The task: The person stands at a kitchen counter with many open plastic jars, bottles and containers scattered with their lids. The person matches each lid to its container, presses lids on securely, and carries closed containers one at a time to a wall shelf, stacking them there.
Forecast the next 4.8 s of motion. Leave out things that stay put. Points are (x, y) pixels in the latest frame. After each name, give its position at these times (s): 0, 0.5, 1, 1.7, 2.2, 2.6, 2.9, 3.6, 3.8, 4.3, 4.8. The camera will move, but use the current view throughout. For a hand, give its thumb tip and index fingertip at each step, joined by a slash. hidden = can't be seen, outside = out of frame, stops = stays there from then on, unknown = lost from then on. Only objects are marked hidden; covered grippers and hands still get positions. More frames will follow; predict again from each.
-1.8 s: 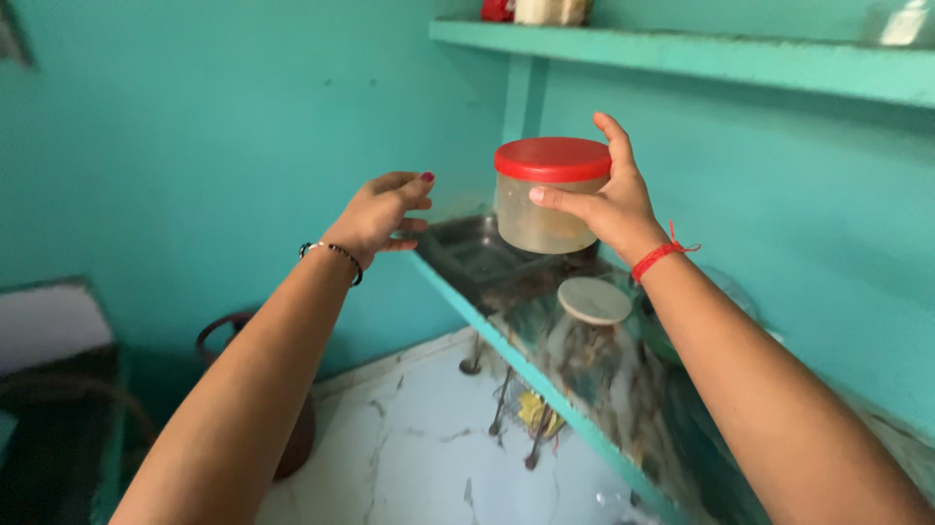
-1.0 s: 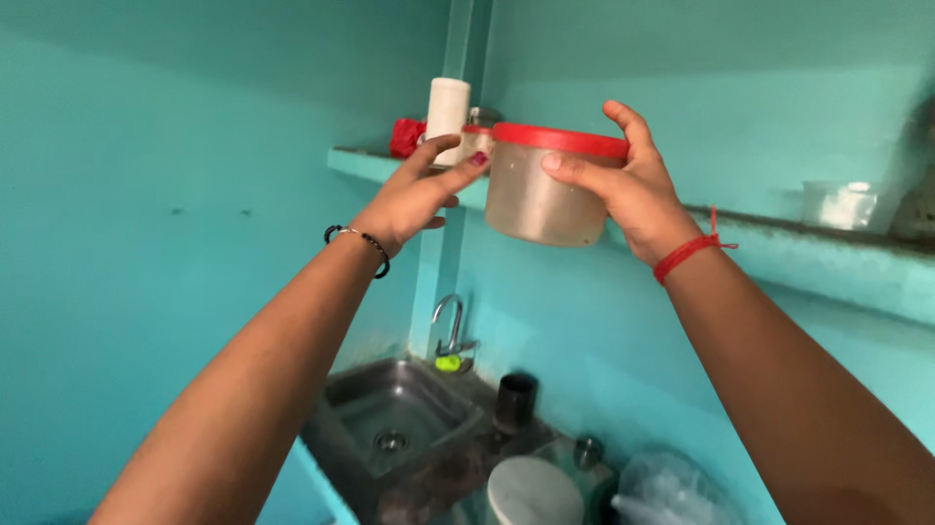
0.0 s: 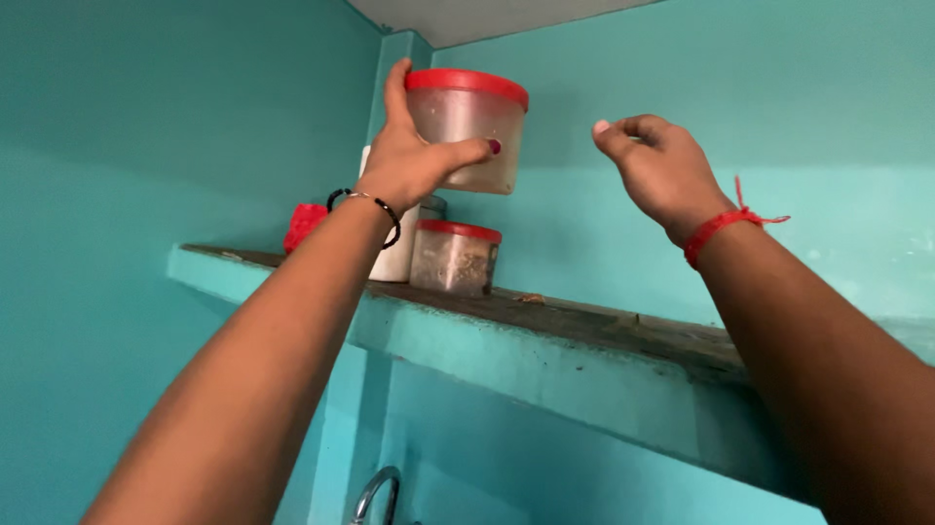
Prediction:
translucent round container with red lid: (465, 130) (466, 161) (462, 174) stops
left hand: (486, 154)/(398, 57) (490, 182)/(405, 105) (486, 191)/(402, 117) (483, 198)/(409, 143) (472, 205)/(413, 167) (471, 213)/(417, 191) (476, 260)/(405, 172) (491, 255)/(414, 153) (477, 257)/(414, 155) (482, 254)/(405, 161) (484, 255)/(404, 181)
right hand: (599, 124)/(615, 133) (594, 150)/(605, 175) (588, 165)/(600, 183) (574, 173)/(587, 188) (575, 177)/(589, 183) (568, 180)/(584, 191) (568, 184)/(585, 194) (569, 186)/(588, 193) (568, 187)/(587, 194) (569, 190)/(585, 199) (576, 197)/(594, 202)

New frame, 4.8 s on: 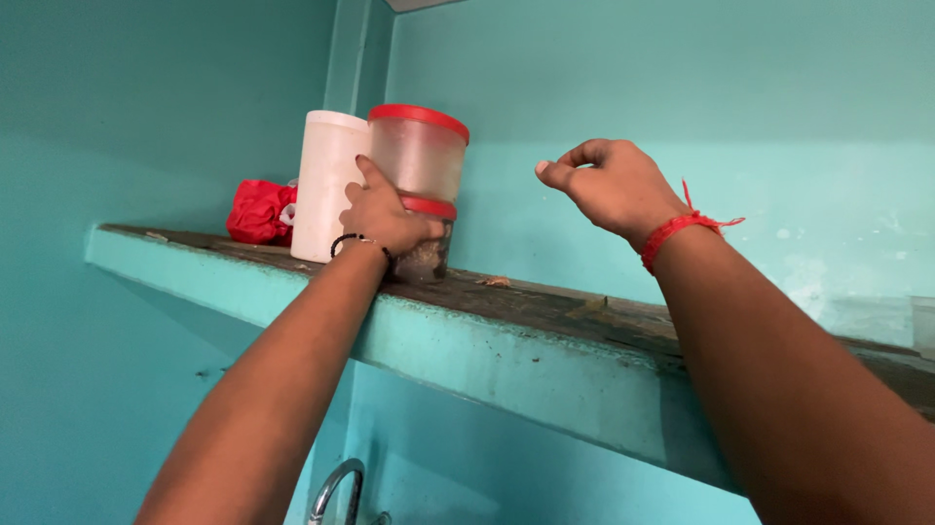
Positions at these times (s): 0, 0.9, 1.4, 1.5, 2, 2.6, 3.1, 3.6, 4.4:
left hand: (444, 235)/(354, 153) (582, 254)/(559, 202) outside outside unknown
right hand: (541, 169)/(561, 176) (631, 248)/(662, 241) outside outside unknown

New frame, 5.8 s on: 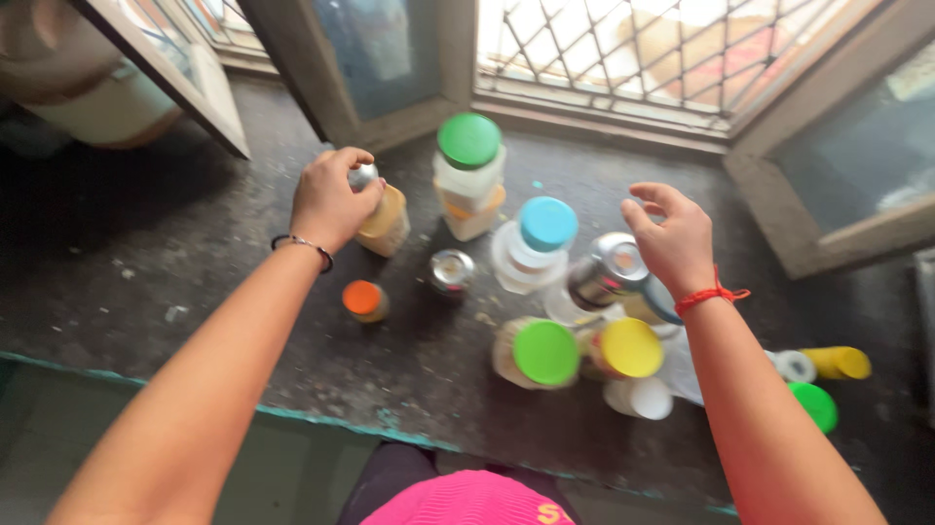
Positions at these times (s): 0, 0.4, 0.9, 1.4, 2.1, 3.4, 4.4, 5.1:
small stainless steel canister: (359, 178) (362, 178) (378, 184) (305, 186) (291, 253) (274, 245) stops
square peach plastic container with lid: (383, 222) (383, 222) (383, 222) (383, 222) (383, 222) (373, 208) (372, 172) (538, 282)
left hand: (381, 182)/(368, 162) (357, 203)/(346, 135) (372, 220)/(388, 162) (310, 205)/(295, 145) (303, 276)/(286, 230) (351, 209)/(349, 223) (306, 128)/(368, 147) (484, 224)/(535, 228)
right hand: (628, 205)/(633, 190) (448, 200)/(458, 183) (458, 213)/(474, 202) (445, 222)/(459, 211) (407, 216)/(421, 207) (411, 209)/(428, 213) (430, 160)/(427, 182) (621, 312)/(547, 275)

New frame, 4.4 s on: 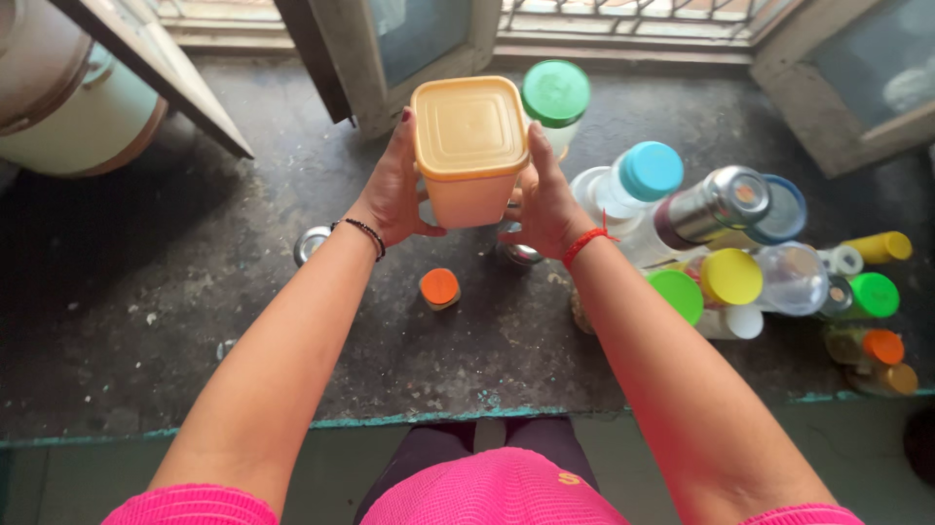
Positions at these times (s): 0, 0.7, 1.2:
square peach plastic container with lid: (469, 149) (701, 233) (889, 396)
left hand: (402, 110)/(433, 119) (678, 186)/(667, 179) (934, 358)/(894, 354)
right hand: (542, 123)/(499, 148) (831, 252)/(683, 226) outside/(878, 386)

